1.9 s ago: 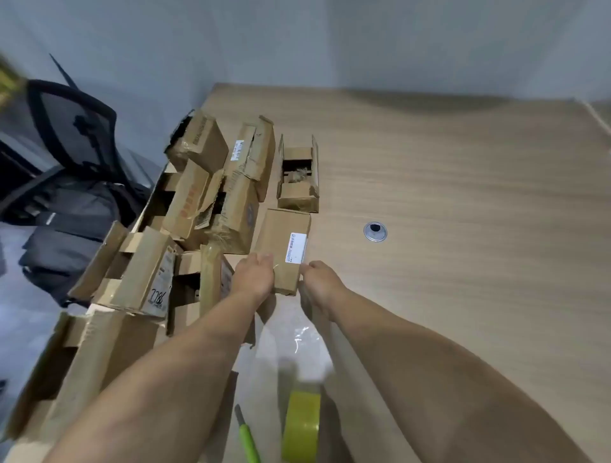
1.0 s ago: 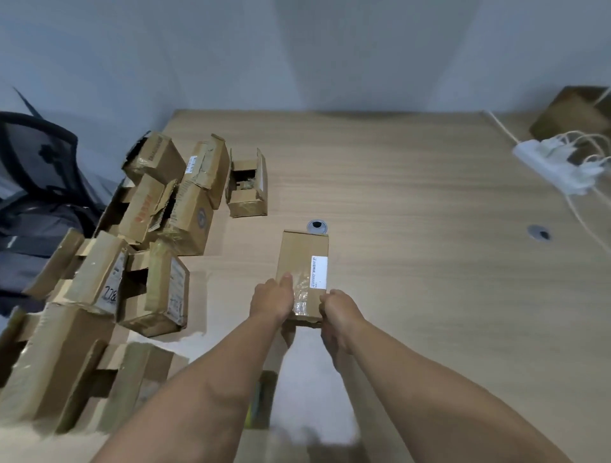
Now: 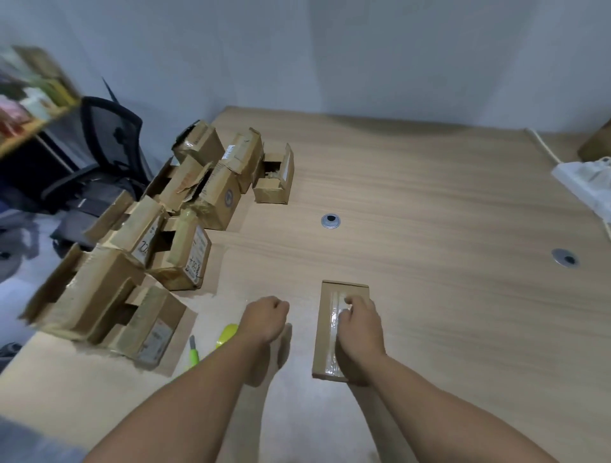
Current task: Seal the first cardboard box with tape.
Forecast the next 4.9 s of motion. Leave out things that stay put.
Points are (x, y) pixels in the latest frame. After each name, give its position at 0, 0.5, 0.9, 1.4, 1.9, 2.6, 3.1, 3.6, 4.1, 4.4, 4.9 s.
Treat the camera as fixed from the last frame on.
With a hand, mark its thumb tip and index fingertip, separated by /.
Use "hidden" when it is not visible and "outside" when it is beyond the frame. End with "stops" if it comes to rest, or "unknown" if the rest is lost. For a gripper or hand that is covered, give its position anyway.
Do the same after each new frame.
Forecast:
small closed cardboard box with white labels: (338, 329) (340, 320) (340, 320) (340, 320) (340, 320) (341, 333) (345, 302) (351, 324) (341, 354) (344, 348) (341, 337)
yellow tape roll: (227, 335) (234, 350) (236, 346) (244, 343) (277, 324) (300, 306) (306, 290) (324, 343) (310, 363) (314, 357) (310, 350)
left hand: (281, 302)/(281, 320) (233, 310)/(228, 326) (245, 321)/(242, 321) (250, 308)/(251, 305) (278, 283)/(280, 290) (310, 264)/(302, 277) (321, 242)/(315, 256) (340, 278)/(338, 286) (333, 286)/(327, 299) (336, 285)/(330, 298) (327, 281)/(318, 287)
right hand: (350, 311)/(344, 301) (259, 312)/(260, 322) (256, 312)/(252, 310) (259, 312)/(256, 302) (326, 295)/(322, 289) (349, 294)/(355, 284) (353, 270)/(361, 257) (350, 304)/(361, 293) (324, 308)/(334, 310) (338, 281)/(349, 307) (343, 280)/(351, 301)

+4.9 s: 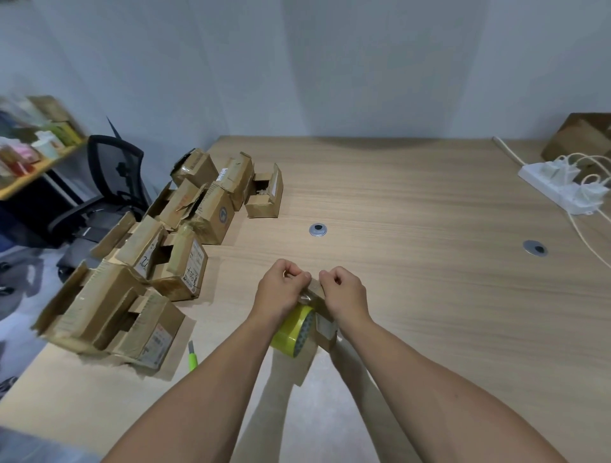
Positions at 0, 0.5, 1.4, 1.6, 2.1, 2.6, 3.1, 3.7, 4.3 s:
small closed cardboard box with white labels: (322, 320) (324, 310) (322, 298) (328, 298) (336, 299) (338, 282) (338, 271) (349, 298) (350, 317)
yellow tape roll: (293, 330) (296, 331) (306, 317) (309, 311) (316, 313) (309, 296) (298, 288) (301, 306) (294, 320)
left hand: (309, 273)/(301, 279) (310, 278)/(304, 274) (309, 298)/(301, 280) (304, 306)/(303, 320) (310, 299)/(299, 319) (314, 282)/(301, 298) (305, 276)/(293, 289) (305, 294)/(290, 307) (310, 307)/(294, 314)
right hand: (323, 272)/(330, 289) (327, 268)/(336, 268) (322, 268)/(335, 273) (336, 265)/(348, 275) (349, 264)/(357, 282) (366, 253)/(368, 272) (380, 242)/(377, 260) (397, 276)/(393, 301) (400, 303)/(387, 321)

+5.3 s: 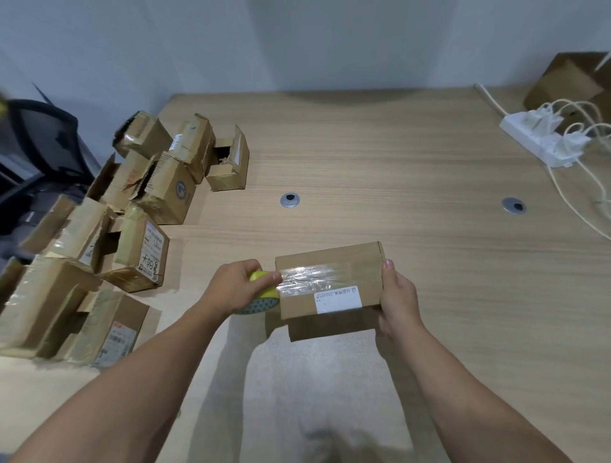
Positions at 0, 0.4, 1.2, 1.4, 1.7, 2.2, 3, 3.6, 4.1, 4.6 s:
small closed cardboard box with white labels: (330, 281) (335, 277) (319, 272) (312, 274) (306, 292) (325, 298) (320, 293) (326, 294) (315, 292) (321, 280)
yellow tape roll: (258, 292) (256, 283) (270, 274) (272, 274) (273, 284) (304, 278) (295, 293) (301, 293) (276, 295) (271, 284)
left hand: (280, 271)/(261, 284) (268, 270)/(252, 284) (289, 252)/(277, 266) (296, 255)/(280, 267) (298, 258)/(276, 273) (307, 259)/(303, 277) (312, 269)/(296, 283) (300, 278)/(280, 294) (290, 279)/(275, 288) (275, 270)/(258, 279)
right hand: (386, 263)/(365, 269) (392, 260)/(371, 267) (352, 280)/(338, 300) (334, 282)/(328, 289) (315, 249)/(296, 272) (322, 250)/(324, 265) (324, 256)/(330, 263) (334, 258)/(340, 266) (333, 259)/(334, 266) (349, 250)/(346, 256)

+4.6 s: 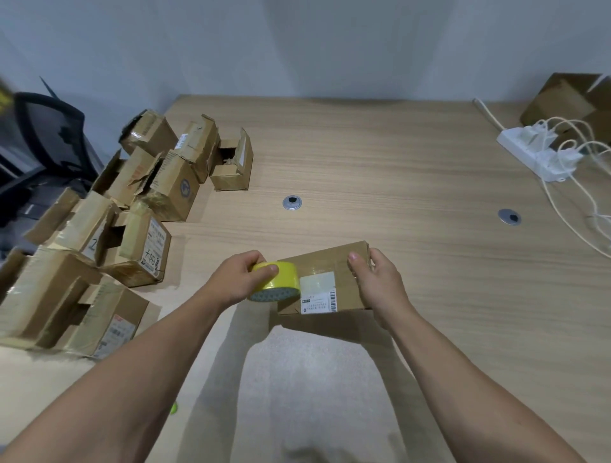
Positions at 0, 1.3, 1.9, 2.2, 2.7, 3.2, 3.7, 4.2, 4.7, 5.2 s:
small closed cardboard box with white labels: (323, 280) (327, 286) (327, 308) (302, 326) (279, 344) (269, 359) (271, 362) (271, 365) (275, 348) (287, 345)
yellow tape roll: (274, 282) (246, 295) (249, 304) (239, 304) (235, 290) (245, 282) (243, 280) (245, 287) (248, 264) (264, 259)
green utility knife: (174, 408) (174, 408) (174, 408) (174, 408) (174, 408) (174, 408) (174, 408) (174, 408) (180, 384) (247, 277)
left hand: (278, 268)/(261, 277) (270, 273)/(254, 289) (263, 290)/(259, 297) (250, 295)/(245, 300) (245, 286)/(244, 288) (256, 280)/(260, 256) (252, 271)/(251, 261) (230, 266)/(231, 263) (177, 338)/(169, 331) (239, 279)/(244, 275)
right hand: (351, 252)/(348, 257) (365, 259)/(358, 263) (368, 285)/(359, 289) (336, 300)/(342, 268) (244, 298)/(252, 288) (246, 289)/(251, 289) (258, 280)/(256, 295) (262, 283)/(258, 296) (267, 270)/(263, 277) (282, 266)/(278, 272)

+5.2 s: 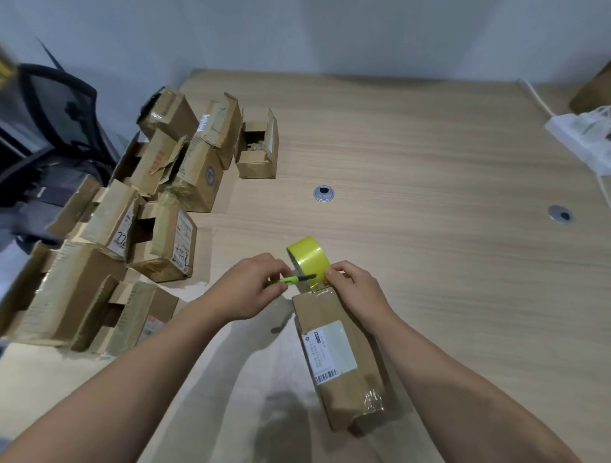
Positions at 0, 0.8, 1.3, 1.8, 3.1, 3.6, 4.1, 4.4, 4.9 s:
small closed cardboard box with white labels: (336, 355) (336, 338) (342, 345) (335, 343) (349, 359) (339, 349) (331, 360) (322, 350) (338, 357)
yellow tape roll: (308, 261) (308, 248) (318, 255) (305, 251) (301, 261) (287, 247) (286, 244) (288, 246) (284, 248)
green utility knife: (289, 280) (302, 281) (283, 293) (242, 362) (249, 345) stops
left hand: (284, 284)/(288, 279) (294, 275)/(288, 291) (274, 289)/(276, 294) (265, 294)/(263, 292) (312, 272)/(321, 272) (298, 251)/(307, 249) (300, 253)/(306, 248) (301, 259)/(307, 253) (298, 262)/(304, 258)
right hand: (328, 269)/(323, 275) (327, 261)/(325, 260) (338, 267)/(334, 267) (326, 264)/(323, 264) (308, 287)/(328, 294) (307, 276)/(305, 274) (310, 279)/(307, 287) (310, 289)/(306, 291) (317, 290)/(310, 293)

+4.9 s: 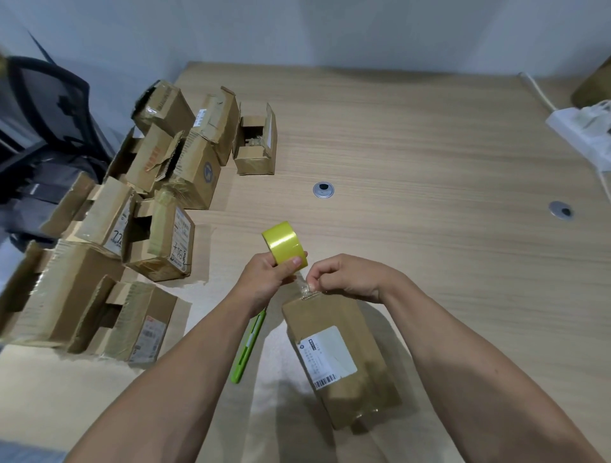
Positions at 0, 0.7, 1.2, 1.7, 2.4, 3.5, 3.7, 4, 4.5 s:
small closed cardboard box with white labels: (340, 357) (329, 346) stops
yellow tape roll: (284, 247) (278, 239) (281, 246) (273, 252) (262, 265) (240, 271) (234, 274) (239, 280) (235, 295)
left hand: (299, 261)/(305, 257) (283, 236)/(292, 233) (291, 243)/(299, 239) (278, 249)/(291, 250) (269, 264)/(260, 263) (253, 271)/(230, 275) (250, 273)/(224, 277) (231, 283)/(227, 295) (234, 272)/(224, 288)
right hand: (319, 290)/(312, 293) (301, 259)/(292, 258) (298, 265)/(298, 269) (305, 257)/(303, 258) (286, 262)/(294, 255) (266, 263)/(269, 256) (254, 259)/(268, 256) (262, 252)/(269, 247) (264, 257)/(267, 253)

